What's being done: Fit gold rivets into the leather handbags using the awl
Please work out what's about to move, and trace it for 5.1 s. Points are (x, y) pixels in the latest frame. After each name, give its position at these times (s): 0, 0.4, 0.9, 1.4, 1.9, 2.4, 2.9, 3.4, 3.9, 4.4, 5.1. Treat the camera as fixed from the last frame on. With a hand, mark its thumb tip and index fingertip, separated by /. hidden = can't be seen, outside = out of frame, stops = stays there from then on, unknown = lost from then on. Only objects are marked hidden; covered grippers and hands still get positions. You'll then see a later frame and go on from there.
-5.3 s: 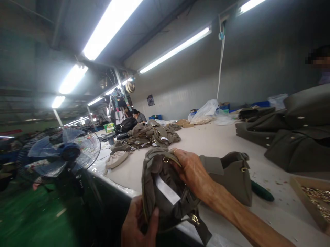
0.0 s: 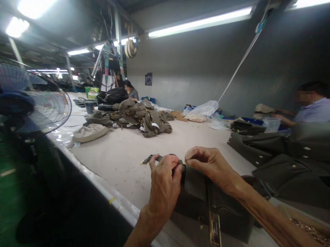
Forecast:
olive leather handbag: (211, 204) (199, 192) (194, 182) (204, 198) (213, 207) (212, 205) (211, 203) (213, 204) (217, 205) (215, 205) (212, 201)
left hand: (177, 164)/(180, 163) (175, 163)/(182, 164) (176, 161)/(182, 162) (176, 164)/(183, 163) (177, 165)/(183, 166) (177, 164)/(182, 165) (176, 164)/(181, 164) (174, 170)/(179, 162) (166, 177)/(166, 170) (175, 168)/(172, 169) (171, 168)/(174, 175)
right hand: (186, 162)/(186, 163) (181, 157)/(179, 162) (185, 161)/(187, 164) (186, 164)/(185, 165) (186, 165)/(186, 168) (184, 163)/(185, 167) (181, 162)/(183, 163) (178, 164)/(177, 165) (179, 174)/(180, 174) (189, 173)/(187, 172) (178, 178)/(178, 182)

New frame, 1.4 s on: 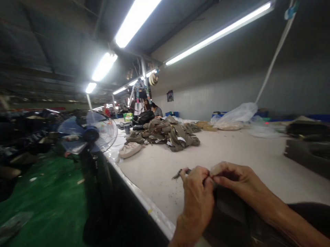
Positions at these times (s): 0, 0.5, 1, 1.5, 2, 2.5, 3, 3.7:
olive leather handbag: (242, 221) (257, 234) (255, 231) (254, 229) (257, 231) (267, 236) (266, 237) (258, 230)
left hand: (205, 180)/(213, 180) (206, 181)/(213, 182) (206, 181)/(212, 181) (205, 180)/(211, 180) (204, 186)/(207, 178) (197, 194)/(196, 186) (205, 184)/(203, 186) (201, 184)/(206, 193)
right hand: (213, 179)/(213, 181) (215, 180)/(215, 184) (212, 178)/(215, 183) (209, 178)/(212, 179) (207, 180)/(206, 182) (210, 191)/(210, 191) (220, 190)/(219, 190) (209, 196)/(210, 200)

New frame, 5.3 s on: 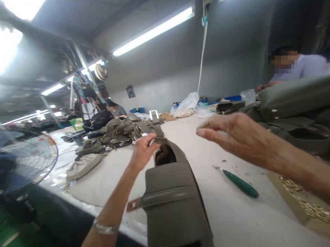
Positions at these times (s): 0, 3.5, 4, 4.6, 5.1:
olive leather handbag: (173, 199) (218, 211) (221, 209) (224, 207) (214, 239)
small gold rivet: hidden (209, 182) (213, 185) (217, 188) (209, 182)
left hand: (160, 145)/(162, 143) (211, 186)/(198, 200) unknown

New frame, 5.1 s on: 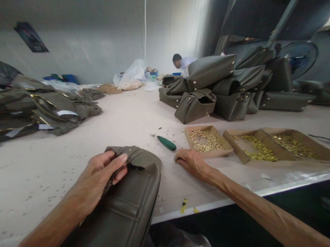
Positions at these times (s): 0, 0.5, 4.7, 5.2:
olive leather handbag: (126, 199) (135, 179) hidden hidden

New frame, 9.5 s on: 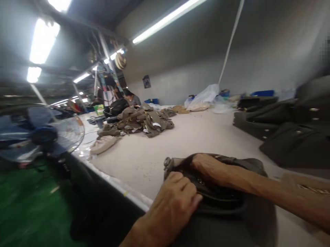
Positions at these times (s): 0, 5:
olive leather handbag: (227, 206) (218, 195)
left hand: (199, 192)/(197, 200) (189, 171)/(184, 167)
right hand: (188, 165)/(196, 172) outside

